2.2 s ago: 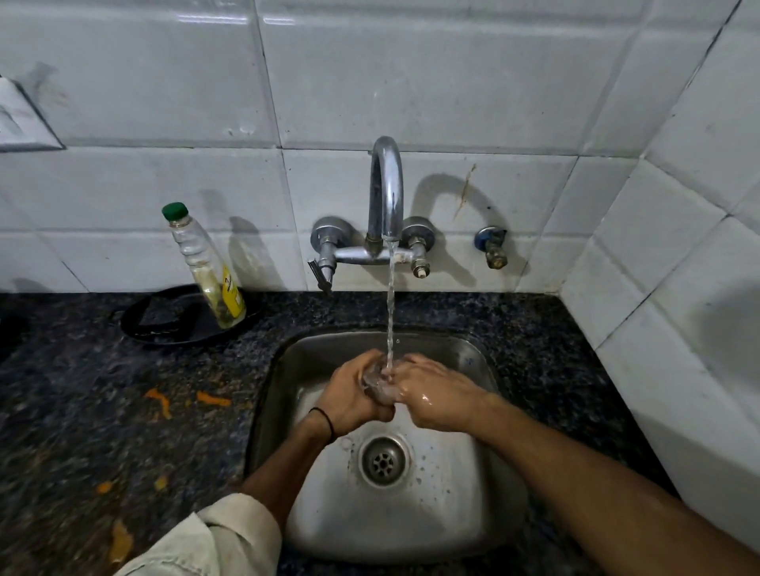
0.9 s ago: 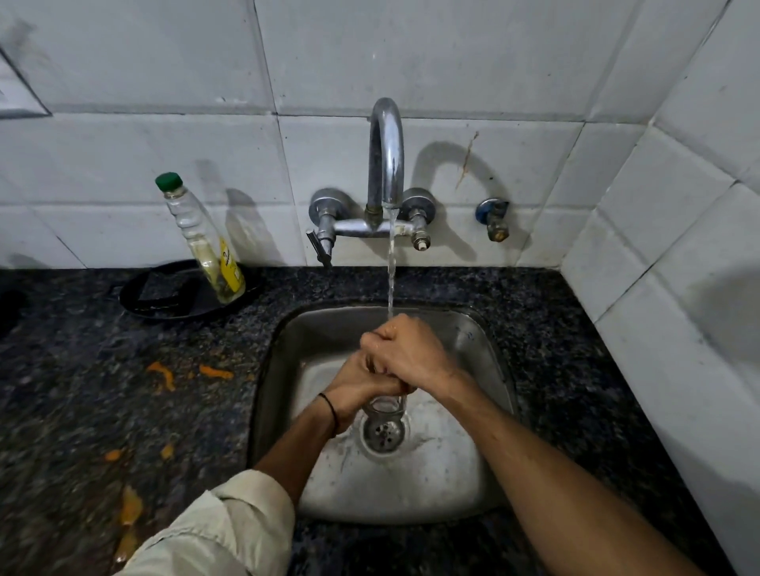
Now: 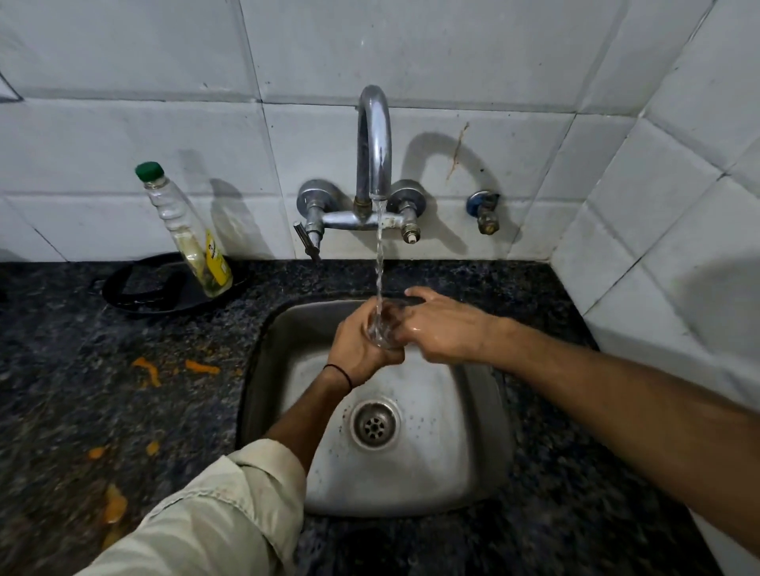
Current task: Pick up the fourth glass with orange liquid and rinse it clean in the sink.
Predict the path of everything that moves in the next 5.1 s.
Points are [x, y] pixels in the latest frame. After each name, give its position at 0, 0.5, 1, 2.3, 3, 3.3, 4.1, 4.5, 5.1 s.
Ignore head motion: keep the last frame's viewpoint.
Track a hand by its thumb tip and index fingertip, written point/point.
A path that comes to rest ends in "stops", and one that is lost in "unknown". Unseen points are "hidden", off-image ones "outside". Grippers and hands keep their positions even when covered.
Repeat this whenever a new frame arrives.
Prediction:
clear drinking glass: [384, 327] [375, 335] [373, 346] [375, 361] [367, 327] [367, 341] [381, 373] [383, 325] [362, 326]
left hand: [407, 350]/[399, 317] [395, 359]/[391, 323] [394, 378]/[392, 334] [396, 353]/[393, 330] [360, 328]/[364, 310] [394, 347]/[382, 326] [399, 351]/[394, 335] [375, 336]/[385, 328] [375, 335]/[376, 322]
right hand: [417, 339]/[390, 345] [416, 347]/[383, 354] [408, 362]/[396, 372] [360, 302]/[362, 329] [349, 328]/[341, 336] [361, 367]/[373, 365] [356, 313]/[374, 339] [352, 319]/[356, 345] [351, 341]/[348, 352]

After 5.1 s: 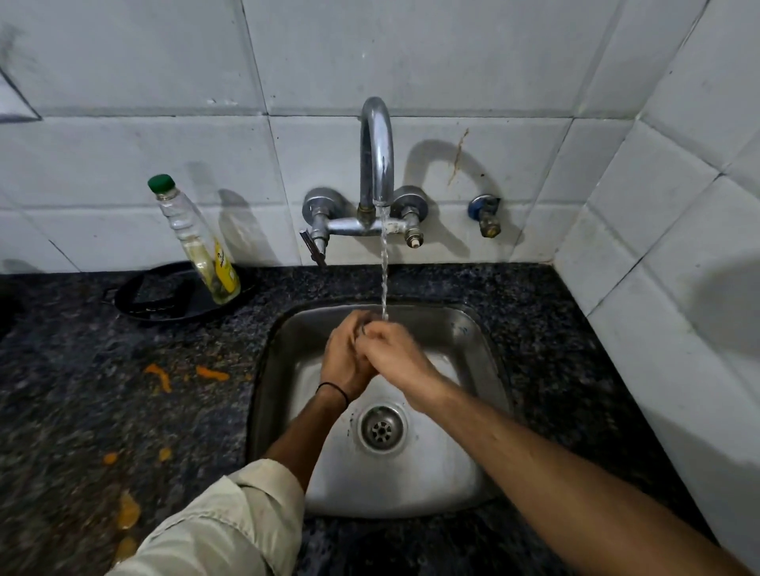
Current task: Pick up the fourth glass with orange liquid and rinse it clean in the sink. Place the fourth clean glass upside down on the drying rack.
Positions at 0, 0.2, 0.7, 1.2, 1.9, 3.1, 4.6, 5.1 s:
clear drinking glass: [368, 329] [384, 346] [382, 361] [379, 379] [376, 318] [371, 354] [43, 343] outside
left hand: [381, 338]/[382, 325] [401, 360]/[394, 332] [393, 366]/[386, 334] [385, 378]/[389, 360] [328, 248]/[310, 229] [392, 376]/[376, 329] outside outside
right hand: [357, 344]/[354, 355] [383, 312]/[375, 337] [386, 346]/[372, 358] [350, 342]/[365, 362] [347, 285]/[382, 313] [401, 380]/[383, 383] outside/[43, 362] outside

